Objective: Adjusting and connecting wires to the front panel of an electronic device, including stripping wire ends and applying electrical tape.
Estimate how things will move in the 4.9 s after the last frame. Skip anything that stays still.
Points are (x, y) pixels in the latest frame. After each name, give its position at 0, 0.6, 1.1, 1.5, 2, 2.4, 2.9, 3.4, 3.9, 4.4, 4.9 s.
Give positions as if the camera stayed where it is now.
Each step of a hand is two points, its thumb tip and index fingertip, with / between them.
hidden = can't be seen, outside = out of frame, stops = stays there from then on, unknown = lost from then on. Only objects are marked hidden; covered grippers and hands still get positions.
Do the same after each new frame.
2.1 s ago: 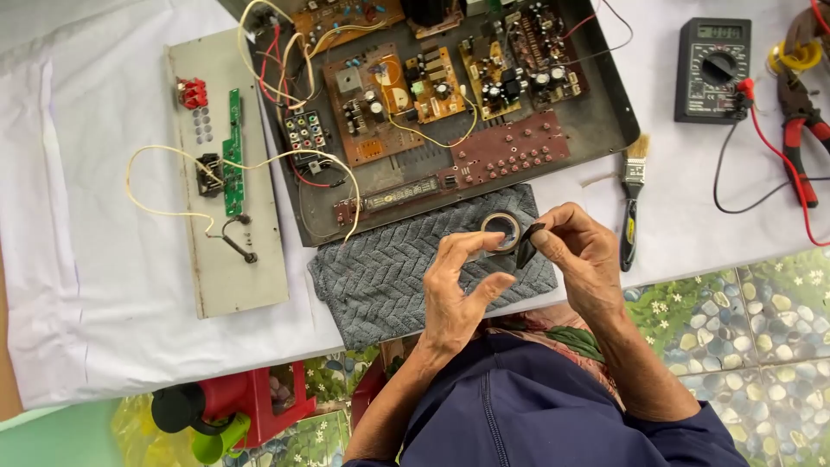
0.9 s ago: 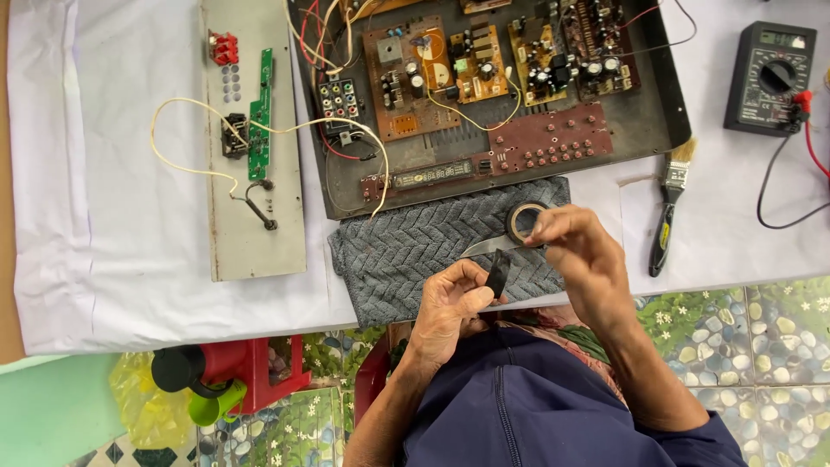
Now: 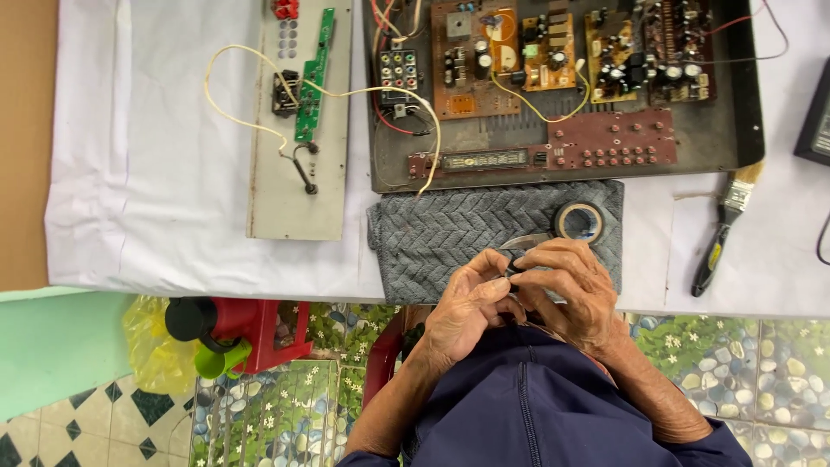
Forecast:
strip of black electrical tape: (511, 270) (525, 258) (444, 224) (452, 234) (355, 183) (295, 151) (300, 148) (298, 150) (294, 153) (291, 151) (301, 144)
long cream wire: (311, 86) (311, 86) (308, 76) (304, 74) (300, 80) (297, 83) (294, 82) (298, 82) (297, 83) stops
left hand: (509, 285)/(516, 273) (278, 174)/(281, 165) (280, 133)/(292, 146) (283, 135)/(296, 132) (275, 137)/(282, 130) (258, 143)/(279, 132) (280, 153)/(280, 136) (292, 152)/(283, 135) (278, 150)/(278, 136) (289, 150)/(276, 136) (284, 150)/(270, 135)
right hand: (526, 277)/(519, 276) (530, 244)/(529, 238) (449, 224)/(445, 217) (453, 235)/(450, 227) (353, 176)/(354, 175) (303, 148)/(297, 144) (292, 153)/(291, 147) (295, 153)/(300, 149) (292, 149)/(297, 149) (292, 148)/(296, 149) (303, 149)/(298, 141)

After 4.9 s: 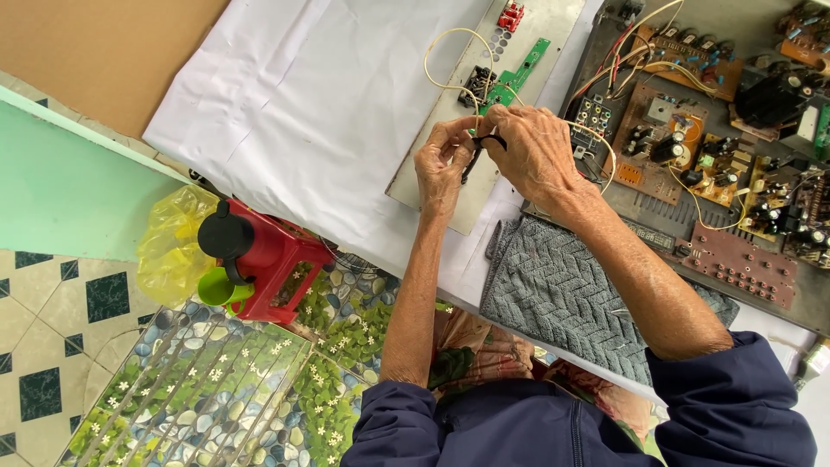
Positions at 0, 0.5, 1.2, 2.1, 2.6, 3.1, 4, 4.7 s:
strip of black electrical tape: (490, 139) (487, 138) (490, 130) (482, 136) (483, 139) (484, 138) (489, 129) (473, 139)
left hand: (477, 136)/(477, 118) (473, 138)/(474, 122) (475, 139)/(478, 125) (475, 139)/(476, 118) (480, 138)/(485, 121) (481, 136)/(480, 135) (473, 132)/(475, 127) (456, 121)/(472, 103)
right hand: (489, 143)/(491, 135) (490, 139)/(488, 116) (483, 134)/(486, 131) (488, 134)/(489, 136) (487, 132)/(488, 135) (482, 131)/(487, 134) (487, 141)/(487, 135) (481, 144)/(483, 139)

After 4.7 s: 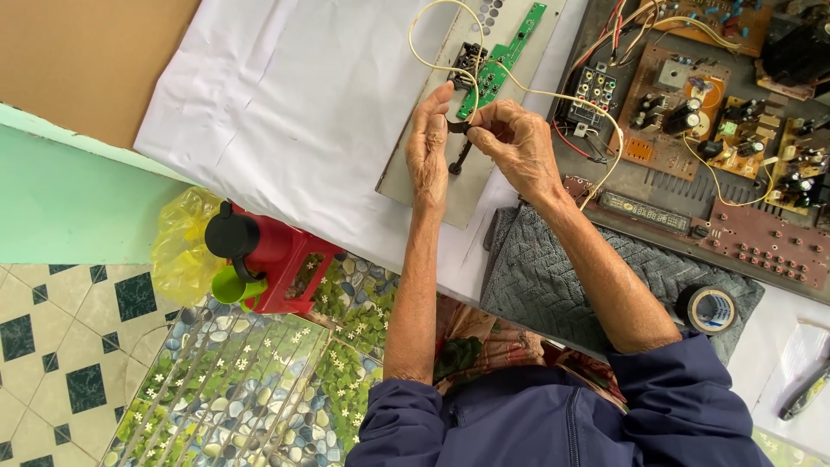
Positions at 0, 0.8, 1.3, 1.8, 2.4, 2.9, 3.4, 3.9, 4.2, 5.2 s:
strip of black electrical tape: (458, 127) (452, 129) (471, 131) (477, 127) (483, 126) (487, 123) (487, 126) (487, 123) (481, 125) (477, 124)
left hand: (436, 110)/(453, 89) (463, 128)/(458, 128) (472, 135)/(471, 134) (462, 151)/(475, 135) (455, 150)/(468, 133) (475, 127)/(472, 124) (474, 126)/(476, 126) (469, 131)/(471, 129) (472, 130)/(471, 126) (472, 132)/(465, 129)
right hand: (468, 132)/(470, 126) (473, 130)/(472, 127) (476, 132)/(478, 128) (488, 131)/(477, 125) (482, 136)/(476, 121) (481, 128)/(470, 111) (484, 128)/(471, 108) (504, 109)/(507, 82) (495, 120)/(493, 120) (483, 132)/(481, 129)

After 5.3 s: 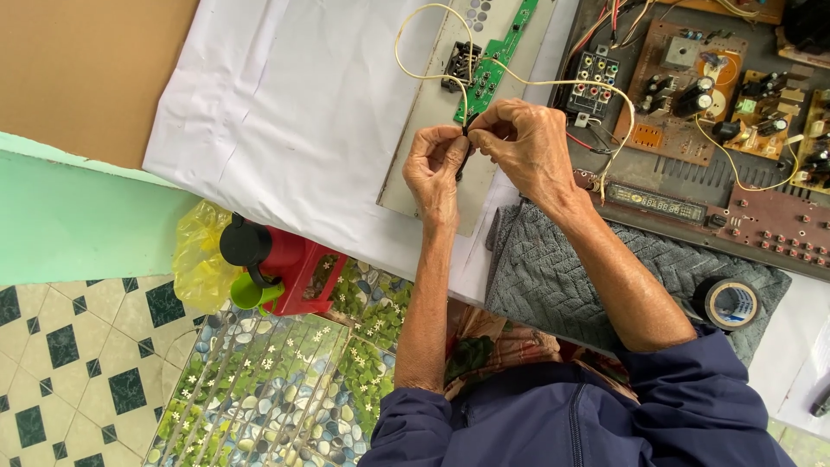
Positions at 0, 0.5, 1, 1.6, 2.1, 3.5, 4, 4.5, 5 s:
left hand: (464, 134)/(457, 132) (444, 131)/(447, 125) (460, 135)/(458, 125) (460, 146)/(455, 143) (460, 151)/(454, 151) (464, 159)/(473, 151) (473, 141)/(466, 132) (465, 140)/(463, 135) (464, 140)/(465, 138)
right hand: (476, 133)/(472, 130) (473, 137)/(469, 128) (467, 132)/(464, 127) (470, 119)/(472, 126) (476, 116)/(479, 124) (485, 150)/(477, 128) (487, 144)/(472, 124) (475, 135)/(470, 129) (474, 129)/(472, 133)

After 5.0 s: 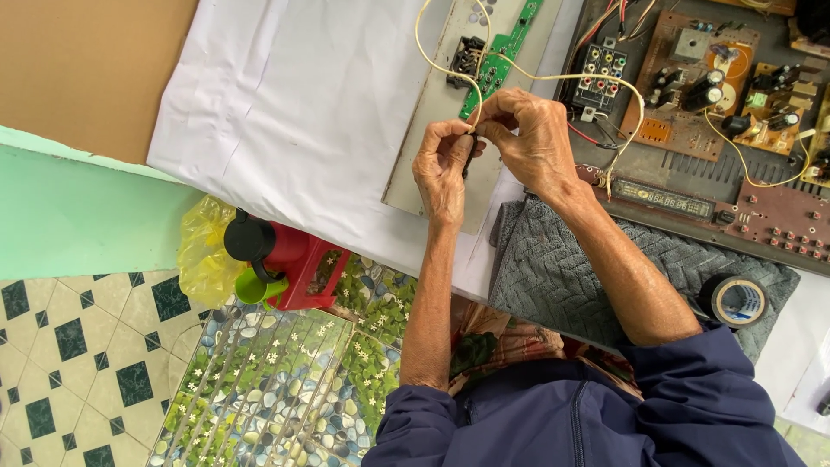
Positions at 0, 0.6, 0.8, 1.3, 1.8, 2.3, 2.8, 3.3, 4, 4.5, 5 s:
left hand: (468, 133)/(468, 131) (469, 131)/(469, 124) (466, 132)/(464, 124) (466, 132)/(465, 124) (463, 136)/(456, 117) (467, 133)/(466, 126) (463, 139)/(462, 136) (458, 143)/(458, 141) (457, 153)/(466, 142) (464, 146)/(461, 145) (459, 141)/(466, 139)
right hand: (478, 121)/(476, 125) (478, 119)/(474, 101) (478, 129)/(478, 125) (474, 133)/(473, 129) (471, 130)/(478, 131) (466, 129)/(477, 130) (475, 117)/(481, 127) (476, 118)/(483, 128) (472, 123)/(478, 127) stops

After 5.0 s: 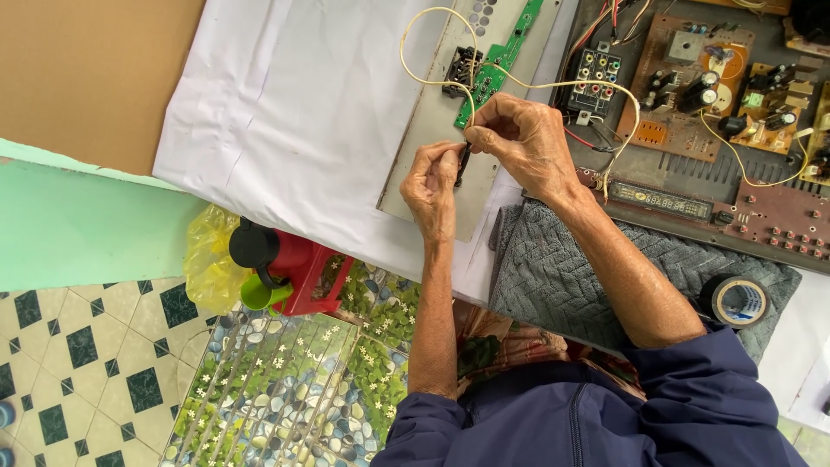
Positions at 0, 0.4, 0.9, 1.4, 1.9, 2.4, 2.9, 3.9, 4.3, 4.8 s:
right hand: (462, 130)/(470, 134) (462, 129)/(469, 133) (473, 135)/(475, 128) (465, 144)/(468, 140) (459, 139)/(465, 141) (455, 149)/(461, 133) (457, 137)/(461, 141) (459, 133)/(460, 138) (478, 123)/(476, 114) (460, 147)/(459, 143)

